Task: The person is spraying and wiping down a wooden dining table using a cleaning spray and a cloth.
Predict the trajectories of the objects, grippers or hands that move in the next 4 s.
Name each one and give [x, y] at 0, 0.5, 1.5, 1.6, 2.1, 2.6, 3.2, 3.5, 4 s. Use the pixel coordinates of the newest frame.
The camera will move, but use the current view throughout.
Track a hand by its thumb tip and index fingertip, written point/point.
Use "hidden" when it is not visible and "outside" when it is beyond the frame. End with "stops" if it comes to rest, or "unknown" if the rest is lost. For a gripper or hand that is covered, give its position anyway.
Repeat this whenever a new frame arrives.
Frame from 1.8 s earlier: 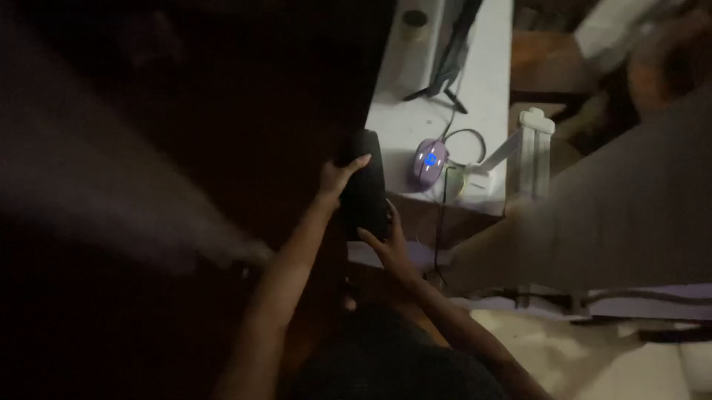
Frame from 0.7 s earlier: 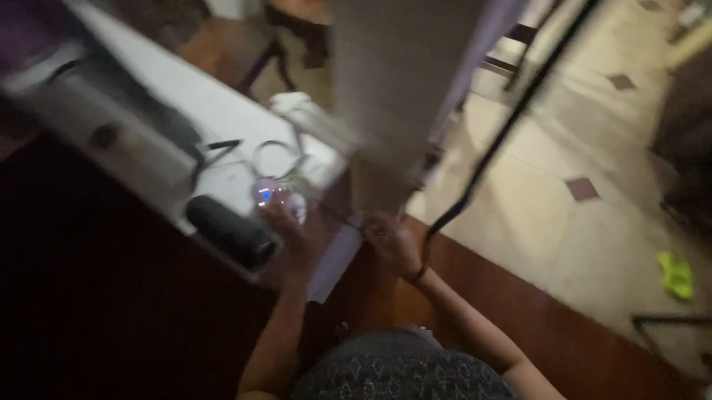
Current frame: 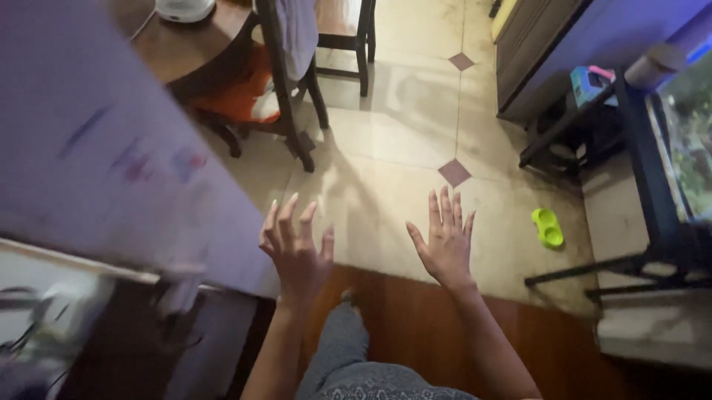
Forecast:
left hand: [328, 228]/[311, 206] [406, 88]/[385, 65] outside outside outside outside outside outside outside
right hand: [409, 226]/[435, 191] [443, 98]/[462, 74] outside outside outside outside outside outside outside

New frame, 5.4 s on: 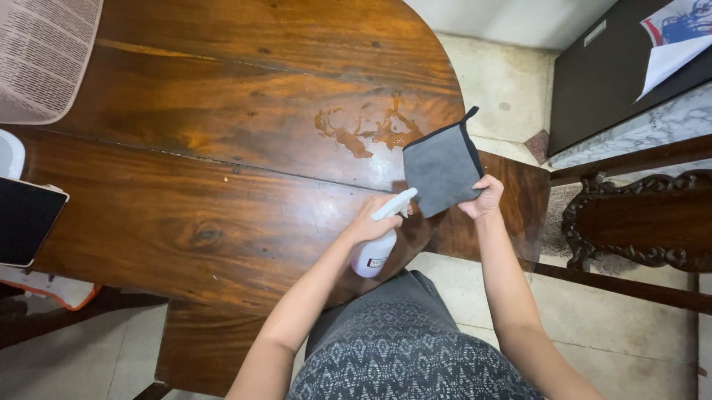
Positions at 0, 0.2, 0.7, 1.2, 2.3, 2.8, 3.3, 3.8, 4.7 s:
white spray bottle with pink liquid: [378, 242] [380, 240] [380, 240] [378, 247] [389, 215] stops
gray and pink cleaning cloth: [442, 168] [440, 168] [440, 172] [451, 173] [341, 169] [135, 256] [160, 242] [168, 239] [162, 250]
left hand: [398, 220]/[406, 210] [400, 219]/[407, 206] [401, 216]/[402, 210] [403, 228]/[409, 220] [311, 215]/[326, 200] [144, 254]/[131, 246] [175, 251]/[162, 245] [174, 260]/[168, 260] [188, 259]/[160, 237]
right hand: [479, 182]/[457, 163] [477, 181]/[454, 163] [478, 185]/[455, 165] [486, 187]/[466, 168] [385, 173]/[351, 153] [313, 232]/[308, 229] [305, 246]/[302, 243] [301, 244]/[298, 241] [314, 252]/[310, 247]

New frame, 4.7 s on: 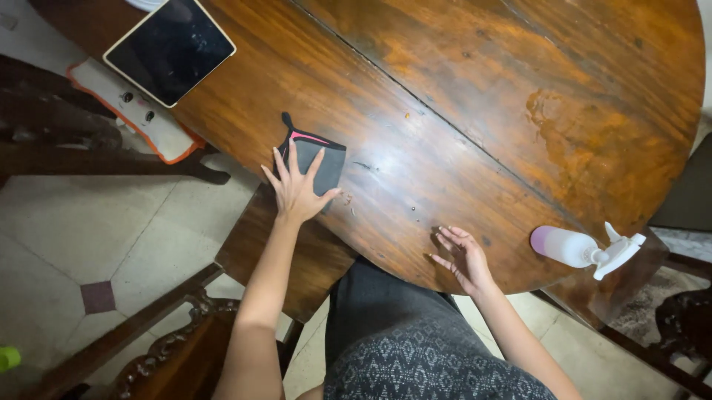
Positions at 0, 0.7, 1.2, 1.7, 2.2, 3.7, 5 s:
white spray bottle with pink liquid: [575, 249] [575, 249] [575, 249] [575, 249] [575, 249] [385, 275] [480, 303]
gray and pink cleaning cloth: [316, 164] [387, 107] [519, 215] [380, 139] [297, 150] [287, 198] [382, 224]
left hand: [336, 186]/[320, 150] [406, 112]/[400, 86] [514, 210]/[513, 211] [364, 128]/[385, 123] [300, 155]/[290, 138] [277, 201]/[286, 193] [401, 245]/[394, 221]
right hand: [457, 237]/[451, 229] [527, 317]/[521, 311] [559, 317]/[554, 307] [561, 302]/[571, 297] [592, 293]/[600, 287] [370, 248]/[376, 226] [479, 277]/[479, 255]

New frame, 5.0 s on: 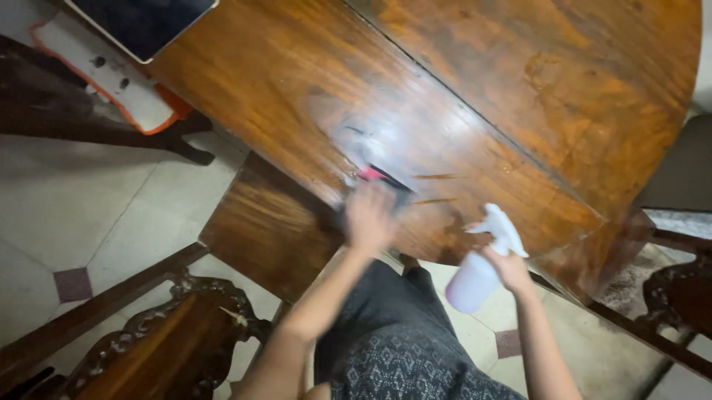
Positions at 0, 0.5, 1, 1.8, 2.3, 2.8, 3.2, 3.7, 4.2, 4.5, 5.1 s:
white spray bottle with pink liquid: [478, 273] [517, 264] [508, 258] [502, 262] [500, 255] [506, 262] [527, 289] [528, 280] [508, 283] [513, 279] [521, 293]
gray and pink cleaning cloth: [376, 196] [305, 155] [327, 174] [326, 184] [319, 165] [433, 196] [277, 56] [480, 176] [329, 139] [395, 212] [431, 220]
left hand: [396, 218]/[389, 192] [310, 162]/[309, 146] [330, 182]/[327, 157] [330, 196]/[328, 174] [322, 191]/[325, 160] [435, 217]/[443, 192] [297, 63]/[289, 29] [474, 191]/[493, 172] [345, 149]/[332, 123] [391, 238]/[400, 204] [436, 250]/[445, 212]
right hand: [476, 249]/[476, 227] [531, 244]/[534, 223] [520, 235]/[532, 211] [515, 239]/[518, 216] [512, 234]/[517, 213] [521, 243]/[526, 223] [550, 273]/[552, 250] [547, 270]/[556, 247] [524, 269]/[531, 245] [531, 265]/[538, 241] [535, 278]/[542, 254]

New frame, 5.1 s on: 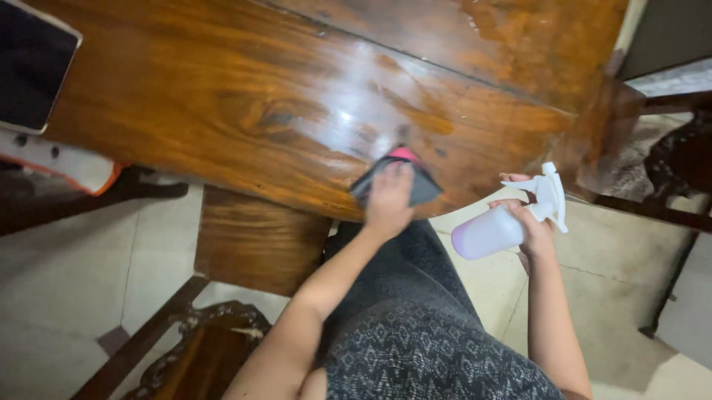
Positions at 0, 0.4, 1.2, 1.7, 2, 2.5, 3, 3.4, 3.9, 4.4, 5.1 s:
white spray bottle with pink liquid: [497, 229] [489, 227] [487, 235] [508, 244] [504, 253] [415, 252] [409, 253] [429, 250] [551, 214] [580, 181] [622, 169]
gray and pink cleaning cloth: [397, 181] [373, 199] [359, 185] [287, 87] [410, 202] [303, 164] [255, 184] [280, 184] [420, 188] [442, 193] [341, 143]
left hand: [412, 208]/[408, 168] [378, 226]/[379, 186] [365, 212]/[365, 173] [304, 98]/[275, 65] [416, 228]/[419, 191] [317, 181]/[302, 150] [272, 194]/[248, 174] [298, 190]/[273, 172] [423, 209]/[419, 180] [447, 198]/[436, 185] [361, 142]/[338, 127]
right hand: [511, 207]/[514, 179] [500, 204]/[504, 179] [501, 215]/[506, 188] [524, 229]/[531, 202] [519, 234]/[529, 210] [394, 240]/[392, 218] [386, 240]/[383, 221] [408, 242]/[400, 221] [528, 204]/[521, 178] [570, 163]/[567, 141] [628, 146]/[629, 128]

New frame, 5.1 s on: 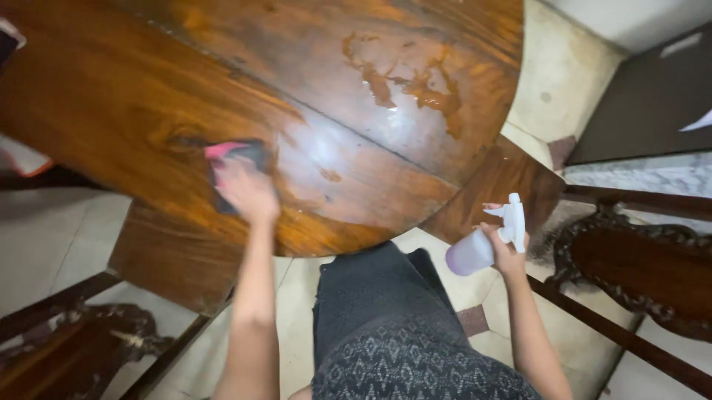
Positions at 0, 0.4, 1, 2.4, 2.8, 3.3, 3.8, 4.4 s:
white spray bottle with pink liquid: [478, 248] [478, 248] [472, 238] [531, 184] [546, 189] [531, 175] [520, 176] [538, 167]
gray and pink cleaning cloth: [239, 172] [404, 206] [233, 91] [465, 136] [308, 31] [425, 175] [221, 1] [480, 117]
left hand: [260, 175]/[240, 158] [403, 236]/[420, 211] [253, 99]/[236, 75] [469, 160]/[475, 129] [321, 47]/[314, 18] [414, 204]/[438, 182] [240, 21]/outside [476, 147]/[494, 122]
right hand: [486, 227]/[489, 211] [487, 226]/[495, 208] [483, 219]/[493, 200] [541, 162]/[547, 144] [558, 170]/[566, 155] [543, 156]/[550, 136] [531, 154]/[535, 142] [555, 144]/[568, 126]

